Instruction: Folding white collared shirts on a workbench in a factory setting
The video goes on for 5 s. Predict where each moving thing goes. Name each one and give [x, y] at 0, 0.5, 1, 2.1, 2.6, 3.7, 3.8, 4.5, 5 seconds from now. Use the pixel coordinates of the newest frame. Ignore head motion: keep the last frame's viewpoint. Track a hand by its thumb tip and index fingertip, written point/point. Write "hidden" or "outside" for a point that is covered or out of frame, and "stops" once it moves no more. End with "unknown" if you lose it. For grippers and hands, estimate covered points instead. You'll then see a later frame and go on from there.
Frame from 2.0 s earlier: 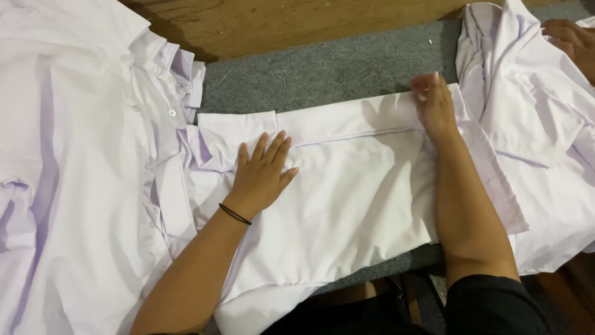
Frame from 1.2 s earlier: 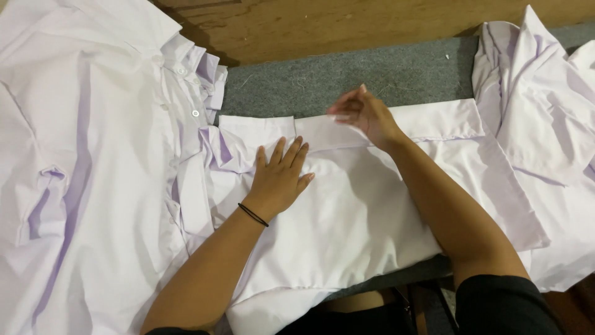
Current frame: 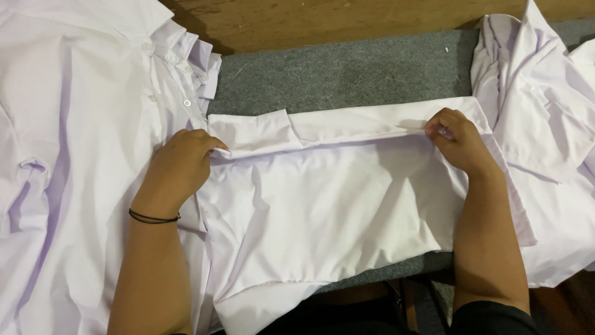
left hand: [199, 152]/[225, 152] [247, 168]/[233, 159] [303, 165]/[294, 135] [300, 166]/[287, 132] [255, 187]/[255, 179] [267, 182]/[272, 155] [268, 185]/[273, 157] [247, 166]/[235, 137] [223, 161]/[198, 115]
right hand: [432, 132]/[429, 134] [423, 115]/[425, 117] [343, 144]/[335, 121] [442, 113]/[444, 92] [326, 143]/[320, 136] [276, 145]/[270, 144] [268, 149]/[262, 123] [277, 144]/[281, 117] [294, 154]/[303, 108]

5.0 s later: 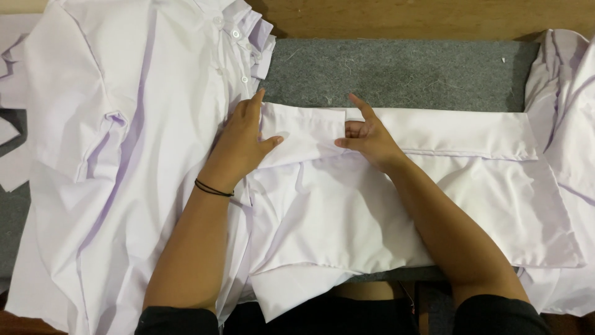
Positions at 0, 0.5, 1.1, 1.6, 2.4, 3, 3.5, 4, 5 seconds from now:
left hand: [277, 141]/[260, 93] [294, 147]/[280, 118] [296, 149]/[273, 115] [296, 149]/[273, 115] [278, 148]/[263, 105] [275, 160]/[276, 115] [285, 174]/[280, 165] [280, 183]/[273, 166] [269, 206]/[280, 168]
right hand: [340, 144]/[354, 100] [300, 141]/[304, 110] [294, 138]/[300, 103] [292, 138]/[299, 102] [320, 134]/[330, 105] [359, 178]/[340, 171] [348, 179]/[340, 178] [321, 162]/[319, 153] [350, 117]/[343, 104]

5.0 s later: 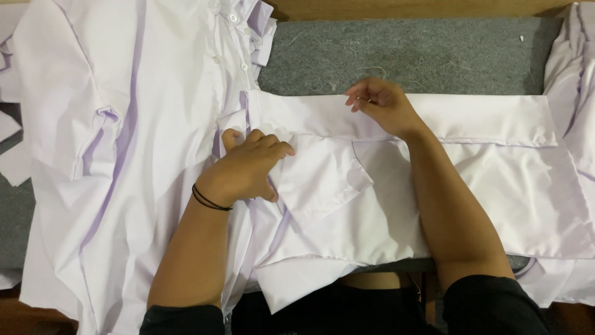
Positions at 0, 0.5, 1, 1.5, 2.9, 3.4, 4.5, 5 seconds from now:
white collared shirt with black badge: [392, 179] [397, 181] [395, 179] [396, 180] [414, 194] [425, 194] [427, 210] [409, 190]
left hand: [272, 199]/[284, 160] [287, 175]/[296, 176] [275, 136]/[268, 140] [305, 134]/[306, 116] [257, 274]/[282, 257] [244, 255]/[266, 245] [252, 169]/[235, 145] [253, 135]/[243, 116]
right hand: [356, 105]/[349, 91] [363, 166]/[342, 154] [356, 136]/[363, 148] [352, 138]/[354, 126] [539, 259]/[522, 227] outside/[585, 241] [376, 302]/[366, 294] [283, 248]/[265, 252]

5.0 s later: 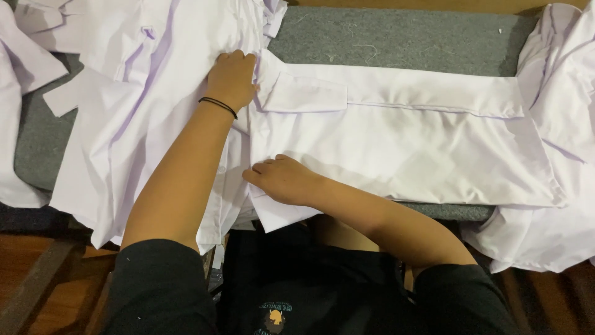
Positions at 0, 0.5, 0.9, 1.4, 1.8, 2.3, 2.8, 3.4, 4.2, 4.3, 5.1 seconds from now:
white collared shirt with black badge: [386, 138] [384, 137] [386, 134] [387, 131] [389, 116] [390, 105] [386, 102] [391, 98] [388, 102] [387, 103] [383, 103]
left hand: [257, 86]/[250, 68] [233, 79]/[251, 71] [245, 158]/[262, 135] [245, 158]/[266, 151] [241, 138]/[247, 132] [262, 128]/[260, 108] [251, 130]/[246, 129] [258, 123]/[248, 98] [260, 137]/[274, 136] [259, 138]/[273, 139] [271, 146]/[274, 135]
right hand: [272, 177]/[257, 180] [258, 189]/[260, 190] [381, 191]/[369, 176] [521, 195]/[517, 185] [553, 147]/[557, 151] [529, 107]/[535, 105] [506, 110]/[521, 112] [510, 105]/[543, 91] [396, 148]/[377, 139] [396, 148]/[377, 139] [457, 139]/[464, 115]

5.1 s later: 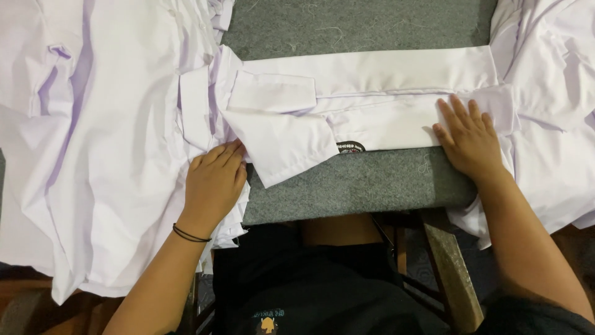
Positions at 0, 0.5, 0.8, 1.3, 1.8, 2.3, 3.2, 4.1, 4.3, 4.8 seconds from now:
white collared shirt with black badge: [355, 102] [359, 100] [359, 100] [341, 104] [341, 104] [341, 104] [349, 104] [349, 99] [347, 100] [339, 97]
left hand: [240, 165]/[243, 151] [240, 160]/[243, 155] [240, 159]/[241, 156] [282, 254]/[286, 226] [304, 277]/[336, 294] [295, 274]/[327, 288] [224, 163]/[245, 147] [269, 152]/[262, 113] [272, 155]/[257, 109] [271, 156]/[252, 100]
right hand: [437, 129]/[442, 102] [474, 110]/[499, 91] [438, 118]/[452, 92] [443, 114]/[457, 94] [442, 117]/[457, 98] [440, 118]/[453, 98] [325, 124]/[306, 117] [293, 132]/[290, 117] [296, 134]/[295, 110] [272, 123]/[274, 121]

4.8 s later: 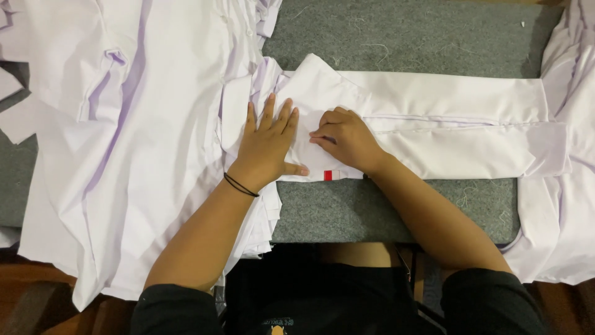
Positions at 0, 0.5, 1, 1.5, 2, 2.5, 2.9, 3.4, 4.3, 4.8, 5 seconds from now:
right hand: [312, 138]/[314, 137] [404, 79]/[404, 73] [343, 107]/[320, 111] [348, 180]/[353, 166] [345, 168]/[352, 168] [388, 104]/[387, 87] [333, 125]/[318, 123] [339, 111]/[319, 116] [328, 126]/[330, 125] [432, 71]/[444, 45] [392, 80]/[389, 65]

